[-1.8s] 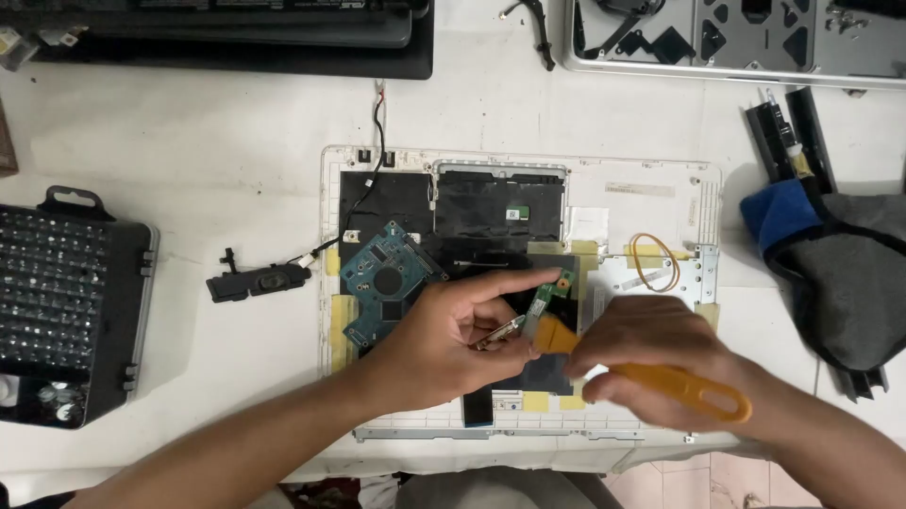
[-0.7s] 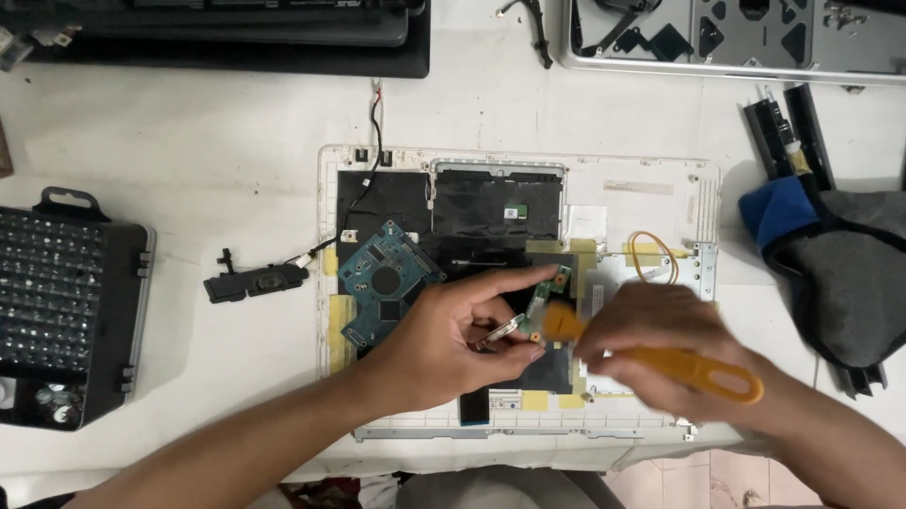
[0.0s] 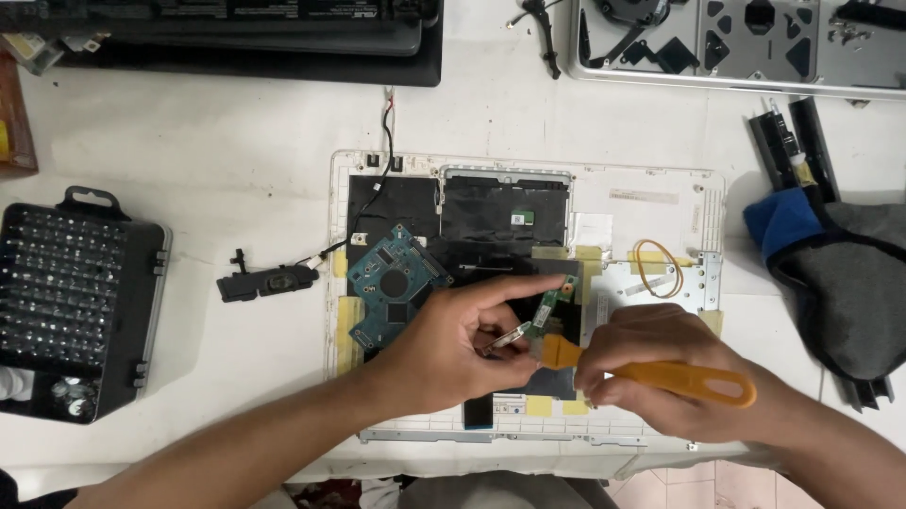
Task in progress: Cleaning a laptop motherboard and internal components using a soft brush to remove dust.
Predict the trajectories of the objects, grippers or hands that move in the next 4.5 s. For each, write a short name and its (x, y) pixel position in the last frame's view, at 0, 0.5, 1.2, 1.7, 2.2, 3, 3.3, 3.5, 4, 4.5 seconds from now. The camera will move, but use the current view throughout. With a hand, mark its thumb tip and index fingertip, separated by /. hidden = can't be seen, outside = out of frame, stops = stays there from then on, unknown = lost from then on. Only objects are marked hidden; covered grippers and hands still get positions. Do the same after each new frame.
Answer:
orange-handled cleaning brush: (644, 372) (643, 329) (619, 332) (619, 331) (631, 322) (628, 298) (616, 310) (610, 317) (608, 319) (618, 307)
small green circuit board with ribbon cable: (546, 308) (545, 312) (556, 311) (557, 314) (552, 337) (553, 321) (549, 337) (541, 342) (538, 345) (543, 326)
left hand: (538, 367)/(562, 277) (545, 370)/(539, 277) (540, 367)/(543, 280) (541, 353)/(546, 275) (538, 331)/(520, 355) (496, 277)/(483, 249) (483, 272)/(507, 257) (484, 271)/(479, 310) (485, 270)/(494, 290) (504, 292)/(510, 226)
right hand: (595, 387)/(583, 390) (577, 353)/(590, 324) (560, 373)/(585, 321) (574, 358)/(575, 312) (589, 338)/(575, 314) (590, 313)/(573, 294) (574, 327)/(558, 313) (569, 332)/(554, 320) (564, 336)/(554, 326) (576, 325)/(565, 305)

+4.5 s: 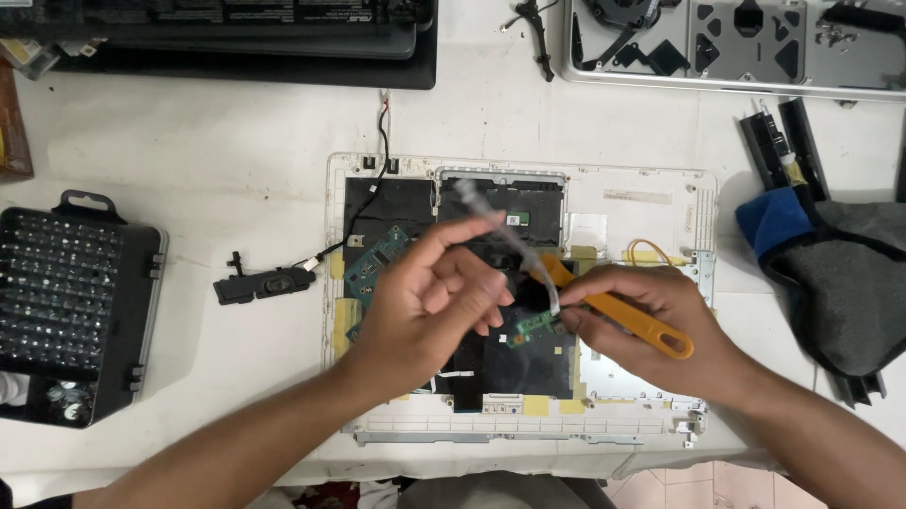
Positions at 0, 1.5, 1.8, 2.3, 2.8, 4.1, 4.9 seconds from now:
orange-handled cleaning brush: (610, 304) (611, 319) (622, 324) (638, 334) (655, 333) (665, 311) (658, 340)
small green circuit board with ribbon cable: (537, 324) (526, 262) (535, 265) (535, 291) (538, 313) (545, 319) (543, 334)
left hand: (497, 289)/(503, 224) (515, 307)/(526, 256) (517, 310)/(527, 260) (530, 349)/(521, 293) (541, 380)/(525, 314) (543, 385)/(518, 334) (546, 391)/(519, 346)
right hand: (569, 322)/(558, 302) (582, 324)/(562, 292) (590, 329)/(566, 302) (613, 341)/(574, 323) (641, 345)/(586, 333) (632, 305)/(599, 315) (620, 347)/(591, 368)

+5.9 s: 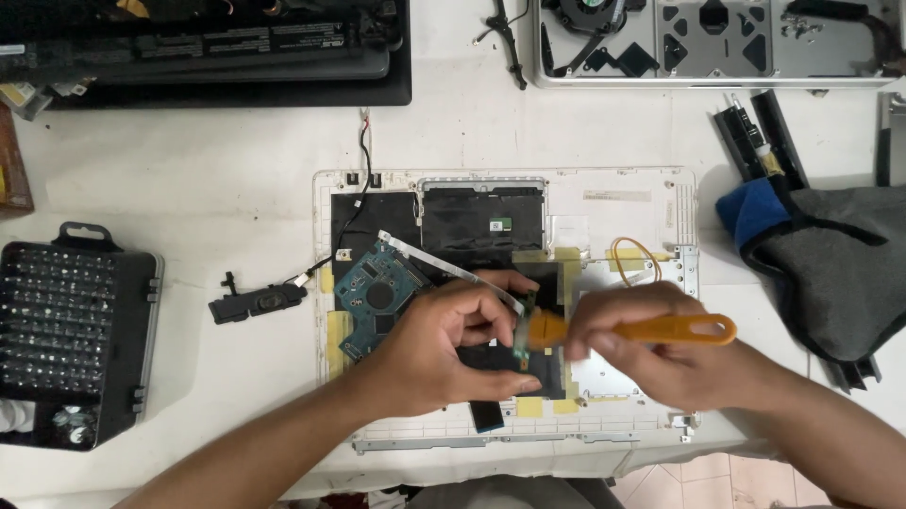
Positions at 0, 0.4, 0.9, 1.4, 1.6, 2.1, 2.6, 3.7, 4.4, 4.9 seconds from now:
orange-handled cleaning brush: (630, 329) (625, 338) (625, 338) (623, 342) (627, 320) (629, 331) (625, 324) (641, 299) (616, 317) (616, 300)
small green circuit board with ribbon cable: (522, 334) (520, 334) (519, 334) (516, 331) (518, 331) (518, 329) (516, 326) (459, 248) (411, 246) (411, 246)
left hand: (528, 391)/(504, 347) (525, 391)/(502, 348) (525, 391)/(502, 348) (521, 390)/(497, 347) (518, 393)/(497, 346) (520, 391)/(499, 345) (521, 385)/(496, 344) (427, 249)/(434, 243) (269, 340)/(234, 277) (234, 325)/(227, 310)
right hand: (593, 336)/(569, 354) (588, 346)/(571, 364) (589, 347)/(568, 362) (589, 345)/(562, 362) (590, 321)/(570, 339) (591, 338)/(564, 336) (588, 324)/(565, 335) (612, 301)/(595, 296) (587, 321)/(570, 313) (588, 309)/(567, 294)

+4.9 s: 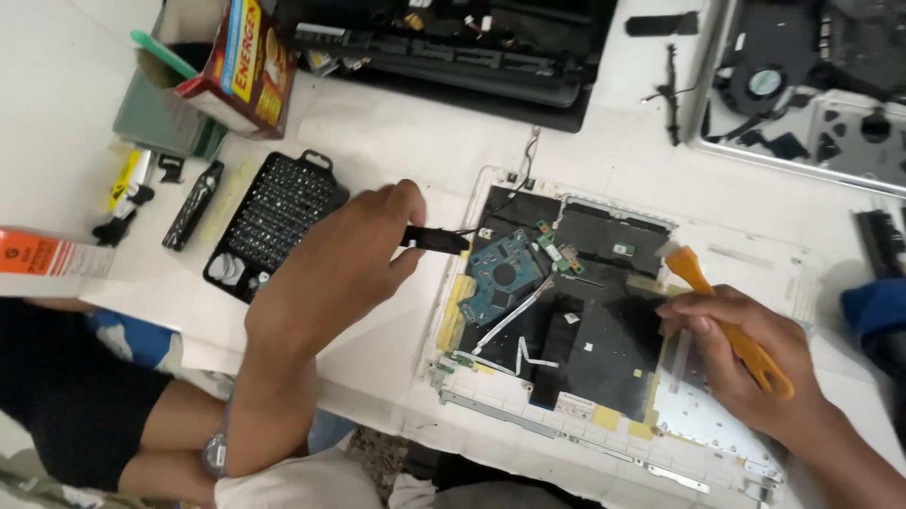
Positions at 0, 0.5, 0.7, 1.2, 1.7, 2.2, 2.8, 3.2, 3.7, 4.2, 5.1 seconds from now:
orange-handled cleaning brush: (728, 322) (750, 305) (759, 293) (766, 284) (750, 298) (750, 298) (716, 345) (715, 348) (753, 334) (724, 337) (744, 307)
black laptop speaker module: (425, 238) (641, 305) (652, 285) (646, 288) (635, 288) (632, 289) (623, 277) (622, 281) (620, 278) (612, 279) (649, 288)
left hand: (407, 249)/(409, 235) (662, 337)/(697, 303) (642, 308)/(668, 268) (618, 315)/(641, 267) (616, 302)/(629, 269) (620, 305)/(627, 276) (616, 306)/(611, 274) (614, 307)/(604, 279) (616, 306)/(603, 280) (616, 295)/(613, 279) (625, 313)/(644, 268)
right hand: (698, 325)/(681, 308) (689, 321)/(701, 300) (699, 300)/(706, 280) (704, 296)/(732, 279) (689, 316)/(719, 304) (688, 317)/(717, 303) (693, 347)/(667, 320) (686, 342)/(659, 328) (725, 325)/(705, 317) (695, 335)/(675, 319) (683, 327)/(711, 298)

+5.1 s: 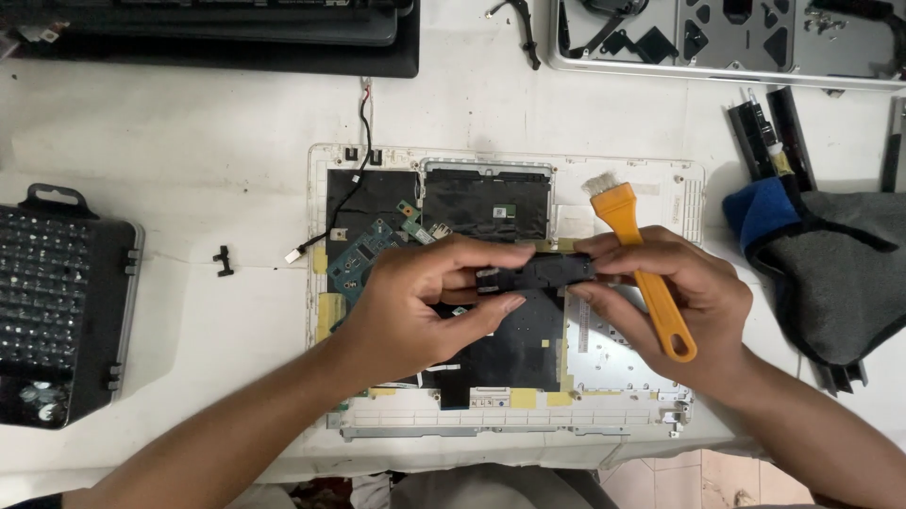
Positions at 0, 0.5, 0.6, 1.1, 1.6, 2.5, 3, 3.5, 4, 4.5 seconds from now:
orange-handled cleaning brush: (641, 269) (688, 242) (692, 284) (611, 304) (641, 246) (631, 273) (637, 282) (623, 362) (631, 349) (625, 336)
black laptop speaker module: (538, 273) (539, 241) (540, 236) (534, 226) (544, 256) (535, 266) (549, 281) (543, 262) stops
left hand: (516, 314)/(526, 257) (501, 289)/(529, 225) (500, 285)/(527, 221) (496, 285)/(516, 216) (502, 289)/(535, 239) (508, 295)/(535, 257) (509, 297)/(542, 267) (504, 287)/(532, 246) (516, 312)/(543, 248) (513, 310)/(538, 236)
right hand: (584, 300)/(606, 266) (634, 254)/(656, 211) (677, 295)/(653, 256) (587, 318)/(562, 286) (586, 274)/(604, 236) (579, 276)/(597, 263) (592, 285)/(589, 277) (592, 352)/(565, 322) (600, 337)/(580, 325) (601, 331)/(565, 321)

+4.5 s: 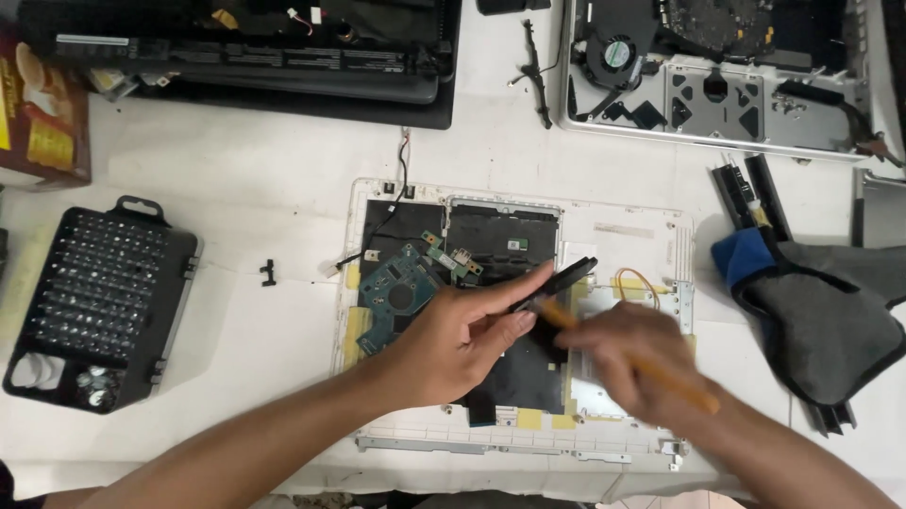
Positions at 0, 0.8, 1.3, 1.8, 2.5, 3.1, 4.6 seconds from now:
orange-handled cleaning brush: (624, 353) (684, 300) (672, 325) (668, 274) (662, 309) (670, 350) (643, 323)
black laptop speaker module: (552, 286) (553, 284) (557, 282) (548, 291) (531, 299) (517, 299) (545, 320)
left hand: (527, 324)/(549, 262) (523, 321)/(545, 263) (526, 322)/(546, 262) (523, 313)/(544, 271) (529, 321)/(532, 287) (522, 311)/(523, 295) (533, 334)/(544, 325)
right hand: (603, 348)/(571, 340) (651, 282)/(621, 287) (639, 309)/(614, 302) (647, 269)/(620, 253) (615, 295)/(610, 280) (629, 344)/(610, 325) (580, 352)/(606, 311)

